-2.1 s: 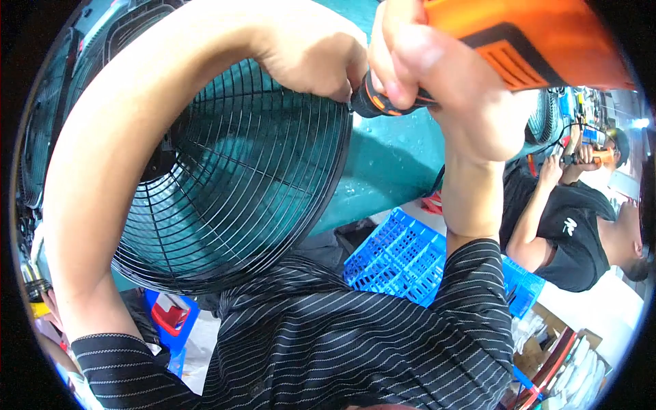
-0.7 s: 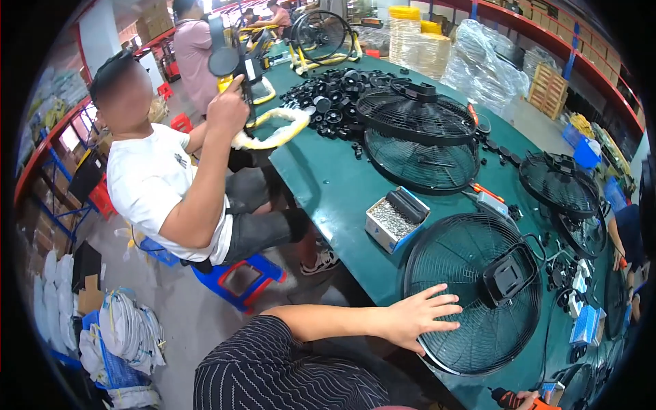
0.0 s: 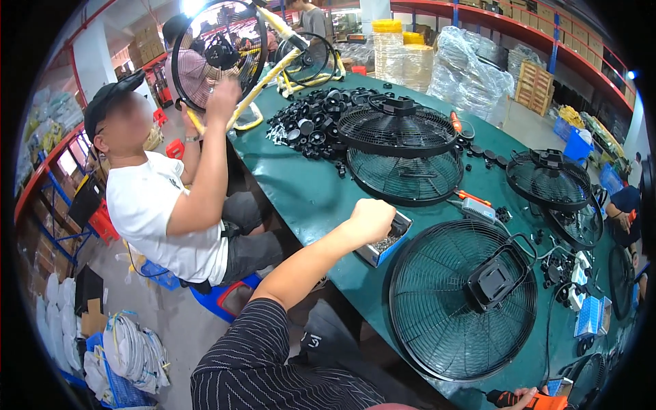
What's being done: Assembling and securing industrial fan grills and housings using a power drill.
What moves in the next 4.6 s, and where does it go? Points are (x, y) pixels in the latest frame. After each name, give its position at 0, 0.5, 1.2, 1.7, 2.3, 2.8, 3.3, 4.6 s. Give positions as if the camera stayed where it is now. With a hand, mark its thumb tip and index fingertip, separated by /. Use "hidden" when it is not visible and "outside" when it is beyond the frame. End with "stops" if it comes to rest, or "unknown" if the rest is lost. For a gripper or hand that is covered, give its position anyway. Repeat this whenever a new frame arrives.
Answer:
orange and black power drill: (528, 400) (529, 400) outside outside outside (503, 396) (500, 389) (516, 389)
black fan grill with motor housing: (463, 299) (463, 299) (463, 299) (463, 299) (463, 299) (459, 325) (461, 328) (457, 319)
small silver screw: hidden hidden hidden (429, 404) (440, 399) (470, 369) (466, 366) hidden
left hand: (383, 226)/(381, 220) (377, 236)/(376, 235) (422, 386)/(421, 388) (435, 395)/(424, 401) (428, 405)/(443, 397) (455, 377)/(467, 354) (432, 371)/(454, 339) (385, 326)/(438, 303)

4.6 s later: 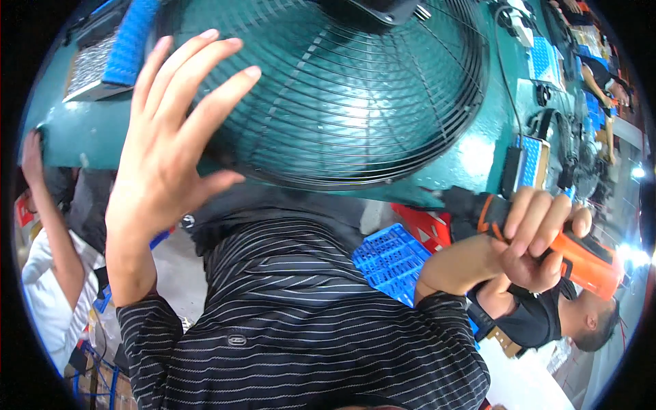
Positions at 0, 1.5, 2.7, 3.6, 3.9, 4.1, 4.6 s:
orange and black power drill: (533, 234) (514, 213) (532, 325) (499, 302) (498, 311) (505, 304) (523, 236)
black fan grill with motor housing: (338, 67) (369, 55) (369, 55) (369, 55) (369, 55) (369, 55) (361, 74)
small silver screw: hidden hidden hidden (342, 251) (351, 254) (387, 238) (401, 208)
left hand: (208, 166)/(260, 62) (94, 63)/(92, 57) (324, 265)/(341, 244) (329, 248)/(353, 225) (338, 249)/(367, 225) (350, 216)/(369, 191) (348, 201)/(379, 152)
right hand: (553, 270)/(586, 222) (476, 199)/(517, 190) (552, 342)/(581, 293) (540, 338)/(583, 281) (516, 351)/(569, 301) (504, 346)/(562, 307) (531, 262)/(577, 195)

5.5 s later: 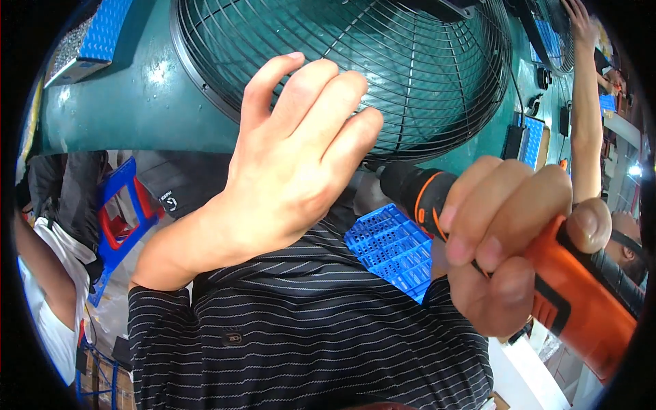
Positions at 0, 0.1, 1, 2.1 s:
orange and black power drill: (518, 251) (513, 254) (513, 268) (534, 223)
left hand: (331, 165)/(372, 118) (333, 167)/(372, 118) (328, 168)/(373, 117) (263, 138)/(253, 52)
right hand: (508, 311)/(608, 220) (505, 306)/(607, 209) (478, 324)/(591, 251) (541, 201)/(559, 193)

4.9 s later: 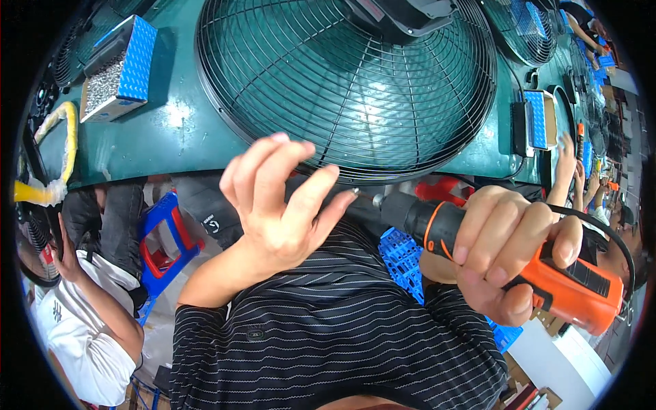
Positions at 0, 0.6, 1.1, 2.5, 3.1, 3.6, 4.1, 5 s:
orange and black power drill: (502, 254) (481, 190) (445, 225) (576, 218) (551, 176) (553, 159) (551, 215) (481, 248)
black fan grill with motor housing: (351, 67) (343, 77) (345, 77) (356, 63) (337, 51) stops
small silver screw: (356, 191) (360, 183) (365, 184) (444, 139) (444, 139) (444, 139) hidden hidden
small silver screw: hidden hidden hidden hidden hidden hidden (116, 91) (332, 208)
left hand: (339, 192)/(330, 172) (312, 187)/(332, 124) (319, 182)/(341, 123) (255, 169)/(284, 101) (192, 91)/(177, 57) (115, 79)/(113, 71) (112, 99)/(107, 85) (312, 211)/(310, 196)
right hand: (512, 309)/(572, 250) (517, 247)/(549, 141) (446, 283)/(510, 156) (604, 222)/(610, 196) (547, 142)/(561, 135) (540, 127)/(554, 117) (590, 236)/(588, 214) (534, 314)/(573, 235)

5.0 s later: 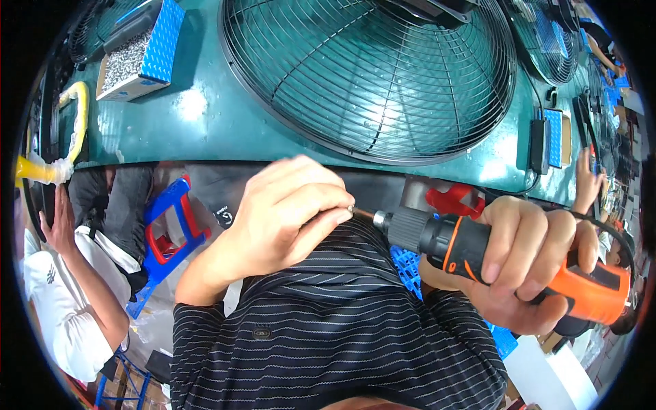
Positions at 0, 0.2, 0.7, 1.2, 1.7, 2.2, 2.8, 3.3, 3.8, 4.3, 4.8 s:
orange and black power drill: (507, 259) (492, 240) (471, 185) (404, 162) (518, 190) (572, 217) (561, 187) (561, 181) (495, 182) (543, 266) (535, 250)
black fan grill with motor housing: (371, 56) (371, 56) (371, 56) (370, 58) (366, 40) (352, 31) (349, 18) stops
small silver screw: (351, 208) (358, 165) (343, 147) (331, 144) (332, 148) hidden hidden hidden hidden hidden hidden
small silver screw: hidden hidden hidden hidden hidden hidden hidden hidden hidden (366, 200) (373, 219)
left hand: (337, 210)/(339, 195) (338, 168)/(324, 133) (316, 149)/(304, 73) (300, 126)/(307, 53) (256, 102)/(287, 17) (372, 174)/(366, 96) (135, 69)/(126, 58) (134, 58)/(136, 52) (366, 206)/(370, 191) (352, 218)/(369, 205) (377, 224)/(381, 201)
right hand: (549, 323)/(588, 254) (525, 319)/(578, 251) (510, 281)/(562, 160) (386, 276)/(455, 133) (530, 291)/(601, 234) (580, 196)/(586, 190) (562, 167)/(571, 163) (565, 162)/(569, 161) (614, 252)/(625, 229) (592, 310)/(616, 250) (571, 296)/(600, 234)

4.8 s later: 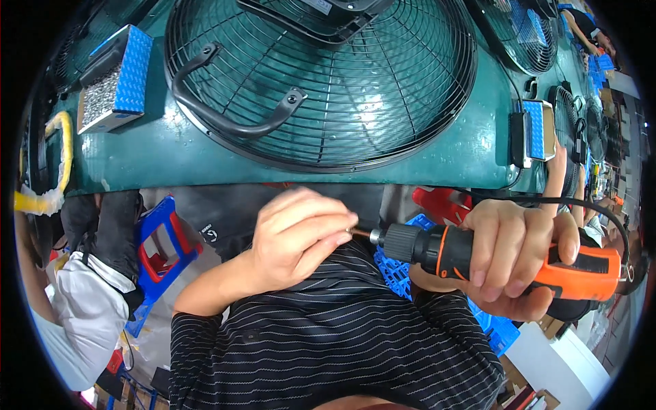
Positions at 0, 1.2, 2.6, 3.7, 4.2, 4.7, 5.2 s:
orange and black power drill: (502, 260) (418, 206) (544, 192) (493, 259) (500, 246) (474, 231) (412, 212)
black fan grill with motor housing: (323, 56) (307, 75) (325, 62) (325, 62) (325, 62) (320, 67) (304, 80)
small silver screw: (348, 230) (312, 149) (451, 129) hidden hidden hidden hidden
small silver screw: hidden hidden hidden (342, 228) (347, 224) (338, 164) (291, 163)
left hand: (346, 237)/(347, 215) (266, 167)/(233, 90) (114, 89)/(112, 83) (334, 232)/(347, 218) (342, 234)/(355, 215) (333, 178)/(307, 144) (305, 180)/(298, 123)
right hand: (544, 307)/(578, 241) (414, 294)/(485, 224) (539, 166)/(559, 154) (561, 304)/(582, 244) (557, 284)/(576, 224) (490, 296)/(547, 223) (430, 278)/(497, 158)

